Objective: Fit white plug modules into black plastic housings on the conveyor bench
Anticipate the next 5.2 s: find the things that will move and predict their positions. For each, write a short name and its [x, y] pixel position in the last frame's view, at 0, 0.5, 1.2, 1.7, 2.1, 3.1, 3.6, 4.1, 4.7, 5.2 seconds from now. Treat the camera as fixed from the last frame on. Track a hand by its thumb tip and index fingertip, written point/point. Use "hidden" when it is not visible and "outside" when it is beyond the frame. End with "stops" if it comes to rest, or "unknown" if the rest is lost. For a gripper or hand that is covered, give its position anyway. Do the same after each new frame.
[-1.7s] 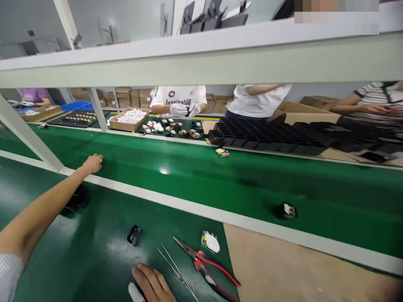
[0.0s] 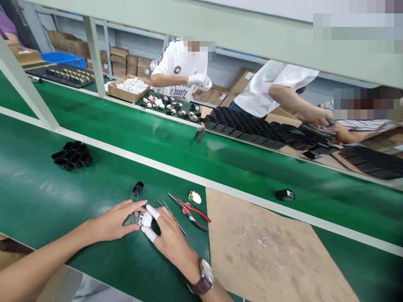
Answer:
black plastic housing: [137, 190] [137, 190] [141, 201] [144, 207] [145, 207] [141, 215] [138, 216] [138, 218] [141, 210] [141, 211]
white plug module: [145, 219] [146, 220] [157, 211] [156, 211] [156, 211] [152, 214] [147, 214] [148, 215] [146, 210] [148, 212]
metal tweezers: [173, 216] [173, 216] [173, 216] [173, 216] [173, 216] [173, 216] [173, 216] [173, 216] [163, 207] [162, 211]
left hand: [137, 224]/[149, 205] [133, 201]/[142, 176] [138, 208]/[145, 183] [140, 210]/[152, 189] [142, 210]/[153, 190] [144, 221]/[153, 198] [139, 223]/[153, 194] [139, 222]/[154, 196] [144, 221]/[153, 198] [149, 227]/[152, 203]
right hand: [148, 226]/[146, 206] [149, 226]/[144, 207] [162, 218]/[160, 203] [161, 220]/[164, 201] [160, 220]/[163, 200] [154, 225]/[155, 220] [151, 223]/[147, 210] [152, 222]/[149, 212] [175, 218]/[166, 214] [172, 223]/[162, 220]

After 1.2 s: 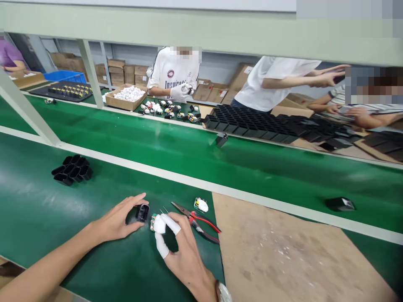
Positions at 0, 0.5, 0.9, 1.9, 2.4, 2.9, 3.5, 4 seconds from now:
black plastic housing: [142, 213] [145, 220] [146, 220] [143, 228] [139, 230] [140, 231] [143, 223] [142, 225]
white plug module: [158, 224] [156, 225] [157, 225] [153, 228] [148, 227] [149, 229] [147, 222] [149, 225]
metal tweezers: [164, 211] [164, 211] [164, 211] [164, 211] [164, 211] [164, 211] [166, 218] [164, 224]
left hand: [139, 221]/[145, 193] [142, 224]/[151, 200] [143, 223]/[153, 201] [147, 235]/[154, 209] [141, 237]/[154, 205] [141, 237]/[155, 207] [146, 235]/[154, 209] [151, 242]/[153, 214]
right hand: [164, 232]/[160, 215] [163, 234]/[163, 215] [162, 234]/[162, 213] [156, 241]/[157, 234] [153, 237]/[148, 223] [154, 237]/[150, 226] [179, 231]/[169, 226] [175, 236]/[165, 233]

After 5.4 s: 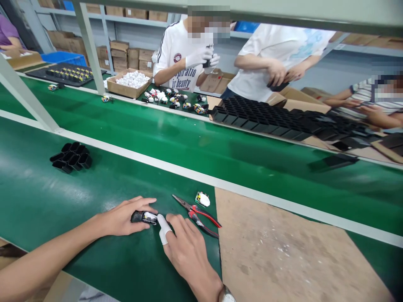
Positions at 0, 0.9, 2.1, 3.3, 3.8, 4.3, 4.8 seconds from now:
black plastic housing: [140, 216] [139, 217] [148, 217] [153, 216] [144, 190] [136, 139] [146, 143]
white plug module: [150, 217] [149, 218] [153, 217] [153, 209] [143, 161] [137, 135] [146, 140]
metal tweezers: [162, 219] [162, 218] [170, 212] stops
left hand: [146, 225]/[157, 200] [147, 225]/[158, 199] [145, 225]/[153, 217] [145, 213]/[145, 210] [141, 188]/[137, 184] [139, 138]/[135, 133] [97, 160]/[95, 152]
right hand: [171, 230]/[167, 240] [169, 231]/[165, 239] [164, 226]/[159, 214] [166, 222]/[162, 211] [152, 235]/[149, 237] [153, 237]/[149, 237] [157, 236]/[146, 230]

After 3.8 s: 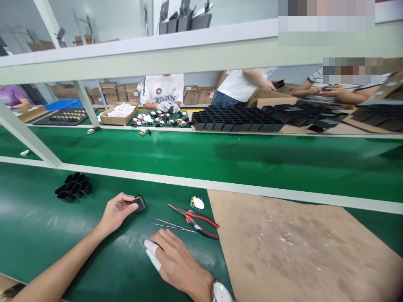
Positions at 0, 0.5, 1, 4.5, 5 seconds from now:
black plastic housing: [139, 204] [131, 160] [205, 166] stops
white plug module: [141, 190] [135, 156] [223, 165] stops
white plug module: [25, 153] [25, 153] [25, 153] [25, 153] [89, 153]
left hand: [137, 203]/[134, 200] [132, 159]/[129, 156] [97, 185]/[95, 178] [128, 197]/[130, 193] [101, 159]/[98, 154]

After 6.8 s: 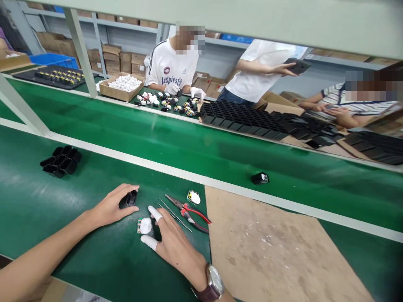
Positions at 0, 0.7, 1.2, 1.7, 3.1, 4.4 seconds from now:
metal tweezers: [174, 216] [174, 216] [174, 216] [174, 216] [174, 216] [162, 205]
black plastic housing: [128, 200] [131, 198] [139, 210] [140, 211] [133, 217] [133, 214]
white plug module: [145, 226] [146, 219] [148, 217] [150, 215] [143, 215] [143, 212]
left hand: [136, 206]/[140, 187] [131, 209]/[135, 182] [139, 216]/[145, 192] [140, 217]/[147, 194] [139, 223]/[145, 199] [138, 219]/[146, 192]
right hand: [148, 235]/[146, 211] [154, 224]/[148, 209] [156, 224]/[156, 208] [156, 223]/[156, 204] [148, 228]/[145, 221] [170, 215]/[165, 207]

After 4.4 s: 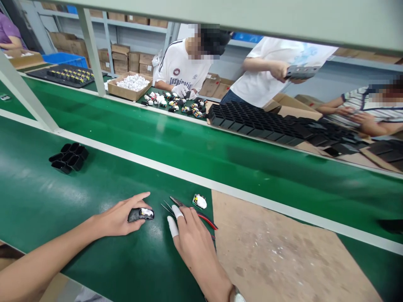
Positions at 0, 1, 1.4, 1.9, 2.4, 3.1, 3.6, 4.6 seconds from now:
metal tweezers: [169, 209] [165, 217] [163, 219] stops
white plug module: [147, 214] [150, 216] [150, 218] stops
left hand: [142, 220]/[151, 193] [147, 224]/[152, 196] stops
right hand: [175, 218]/[170, 209] [172, 225]/[167, 231] [170, 226]/[163, 227] [171, 231]/[167, 241] [171, 229]/[167, 240] [174, 230]/[169, 239] [174, 228]/[168, 234] [174, 228]/[169, 234]

